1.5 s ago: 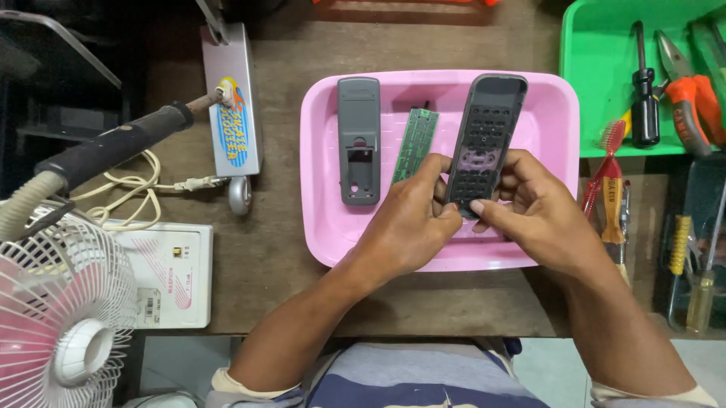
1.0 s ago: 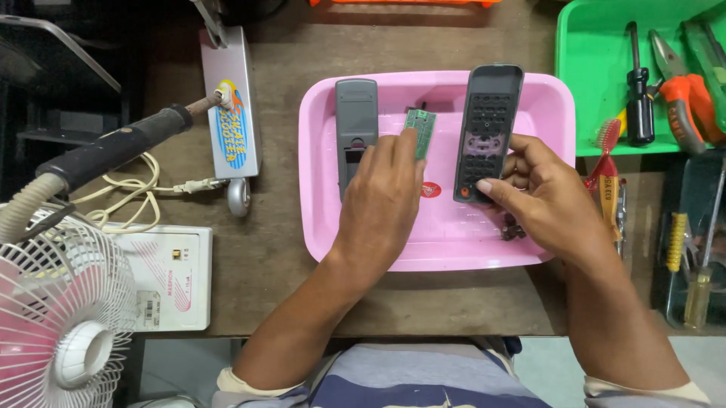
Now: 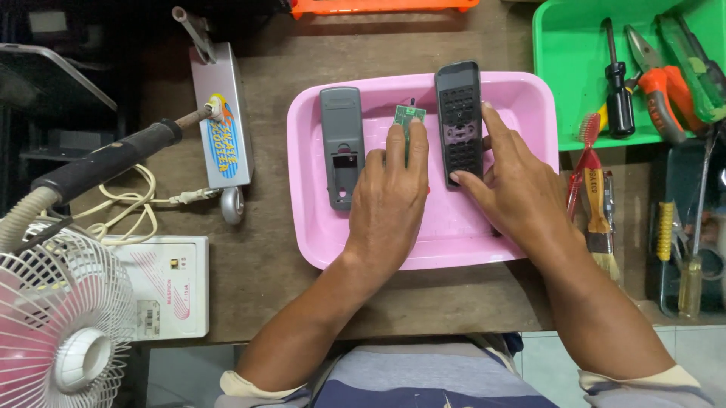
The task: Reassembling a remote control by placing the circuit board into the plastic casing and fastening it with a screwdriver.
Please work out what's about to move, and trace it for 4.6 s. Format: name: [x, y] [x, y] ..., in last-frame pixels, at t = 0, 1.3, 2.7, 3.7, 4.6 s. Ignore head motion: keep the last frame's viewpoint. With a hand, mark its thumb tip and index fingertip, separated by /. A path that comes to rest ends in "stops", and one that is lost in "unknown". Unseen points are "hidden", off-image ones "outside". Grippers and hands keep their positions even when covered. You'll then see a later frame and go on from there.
gray remote front casing with buttons: [461, 125] [459, 119] [459, 119] [462, 135] [451, 160]
green and brown circuit board: [407, 125] [483, 157] [483, 161] [552, 120] [562, 132]
left hand: [398, 161]/[413, 122] [450, 190]/[459, 164] [459, 200]/[464, 170] [456, 158]/[439, 122] [437, 151]/[444, 141]
right hand: [458, 179]/[485, 103] [499, 160]/[493, 158] [500, 152]/[496, 153] [532, 131]/[555, 104] [562, 154]/[551, 104]

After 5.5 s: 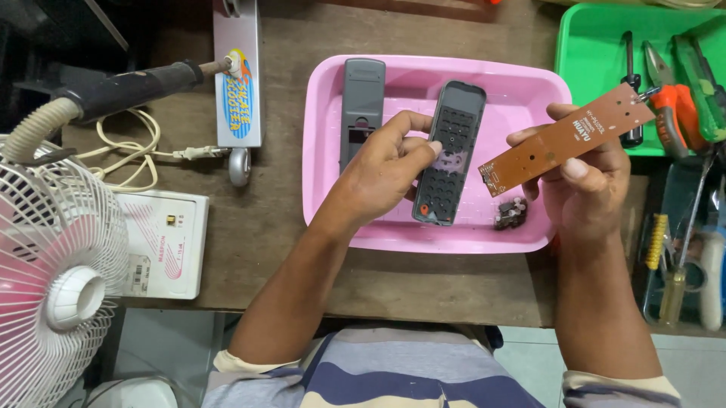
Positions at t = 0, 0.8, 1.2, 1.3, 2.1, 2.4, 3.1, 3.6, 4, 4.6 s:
gray remote front casing with buttons: [449, 153] [454, 162] [452, 161] [452, 158] [452, 167] [451, 168] [451, 162] stops
green and brown circuit board: [566, 139] [565, 140] [564, 137] [563, 137] [519, 174] [520, 171] [494, 178] [468, 172] [457, 163] [455, 160]
left hand: [435, 143]/[444, 136] [442, 151]/[449, 146] [442, 152]/[448, 143] [440, 151]/[447, 141] [444, 154]/[452, 148] [445, 157]/[453, 148] [441, 151]/[447, 144] [442, 156]/[455, 141] [440, 155]/[450, 139] [451, 167]/[452, 132]
right hand: [566, 162]/[554, 110] [563, 163]/[553, 110] [561, 160]/[557, 109] [561, 161]/[556, 108] [502, 183]/[531, 144] [498, 179]/[530, 150] [512, 177]/[511, 174] [480, 168]/[474, 177] [475, 166]/[465, 172] [476, 173]/[456, 173]

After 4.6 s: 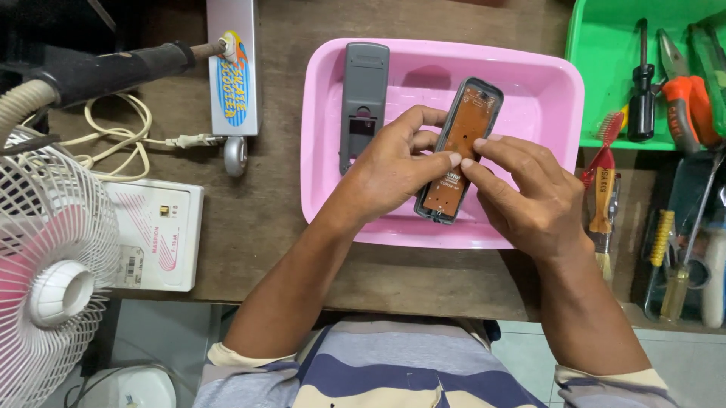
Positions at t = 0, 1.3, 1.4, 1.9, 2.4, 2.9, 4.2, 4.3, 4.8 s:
gray remote front casing with buttons: [457, 151] [453, 152] [455, 154] [459, 160] [468, 165] [509, 143] [485, 157] stops
green and brown circuit board: [461, 152] [456, 152] [458, 154] [462, 160] [470, 165] hidden hidden hidden hidden
left hand: [457, 159]/[458, 121] [450, 166]/[457, 121] [451, 170]/[460, 125] [450, 172]/[465, 127] [453, 130]/[467, 134] [472, 167]/[491, 146] [466, 175]/[478, 168] [467, 179]/[476, 170] [468, 179]/[476, 174]
right hand: [483, 165]/[462, 165] [484, 159]/[462, 150] [482, 157]/[462, 151] [484, 155]/[463, 151] [490, 155]/[475, 155] [503, 171]/[500, 150] [495, 186]/[485, 172] stops

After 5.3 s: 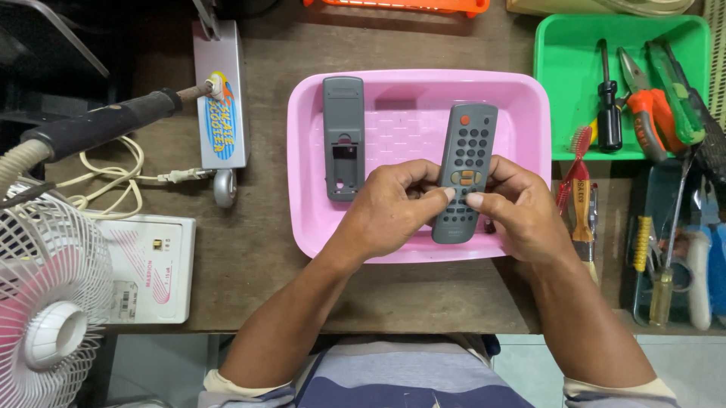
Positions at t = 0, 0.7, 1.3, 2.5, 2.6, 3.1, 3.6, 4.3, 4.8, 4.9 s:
gray remote front casing with buttons: [465, 172] [468, 174] [473, 176] [437, 144] [430, 136] [437, 148] [465, 176] [471, 168] [468, 180] [465, 182]
pink plastic tray: [419, 167] [419, 167] [419, 167] [419, 167] [419, 167] [417, 169] [420, 221] [423, 232] stops
left hand: [447, 194]/[456, 189] [453, 194]/[462, 187] [452, 204]/[461, 194] [442, 177]/[440, 154] [434, 171]/[431, 147] [440, 184]/[439, 159] [461, 216]/[467, 186] [469, 197]/[476, 175] [455, 182]/[462, 166] [458, 183]/[466, 167]
right hand: [462, 197]/[457, 182] [462, 195]/[458, 178] [463, 199]/[460, 176] [488, 160]/[488, 153] [527, 134]/[527, 124] [493, 99]/[468, 76] [492, 148]/[474, 138] [498, 153]/[484, 158] [490, 162]/[475, 171] [489, 164]/[473, 175]

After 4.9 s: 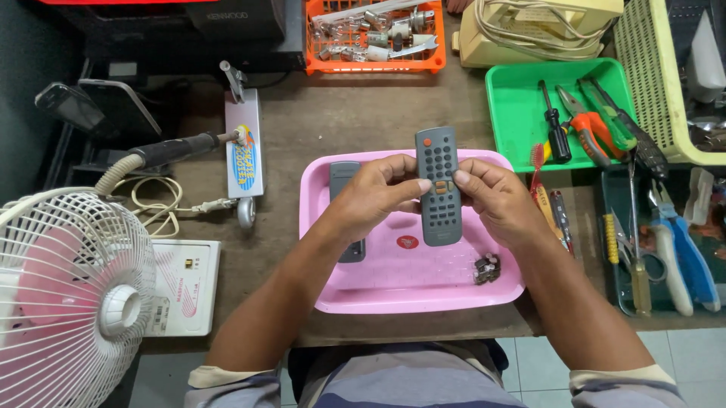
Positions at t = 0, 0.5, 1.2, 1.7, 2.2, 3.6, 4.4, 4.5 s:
gray remote front casing with buttons: [439, 186] [442, 202] [443, 205] [444, 209] [444, 211] [442, 200] stops
left hand: [432, 185]/[438, 175] [432, 200]/[439, 191] [433, 206]/[441, 195] [434, 210]/[442, 199] [434, 210]/[441, 201] [432, 199]/[439, 189] stops

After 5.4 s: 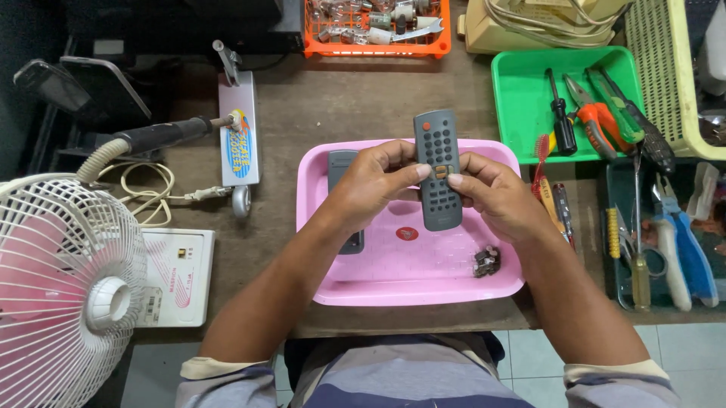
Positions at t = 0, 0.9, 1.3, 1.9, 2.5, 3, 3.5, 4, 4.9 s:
gray remote front casing with buttons: [439, 170] [452, 157] [454, 156] [452, 157] [456, 159] [451, 162] [435, 168] [433, 172] [434, 181]
left hand: [430, 169]/[438, 159] [488, 157]/[488, 116] [399, 146]/[401, 124] [439, 155]/[442, 124] [441, 169]/[440, 125] [432, 185]/[424, 140] [442, 183]/[445, 157] [428, 177]/[445, 178] [418, 200]/[428, 191]
right hand: [444, 176]/[437, 173] [459, 166]/[454, 162] [462, 164]/[456, 162] [460, 166]/[453, 163] [466, 169]/[456, 167] [454, 172]/[450, 165] [456, 187]/[438, 166] [453, 193]/[453, 163] [440, 208]/[439, 182]

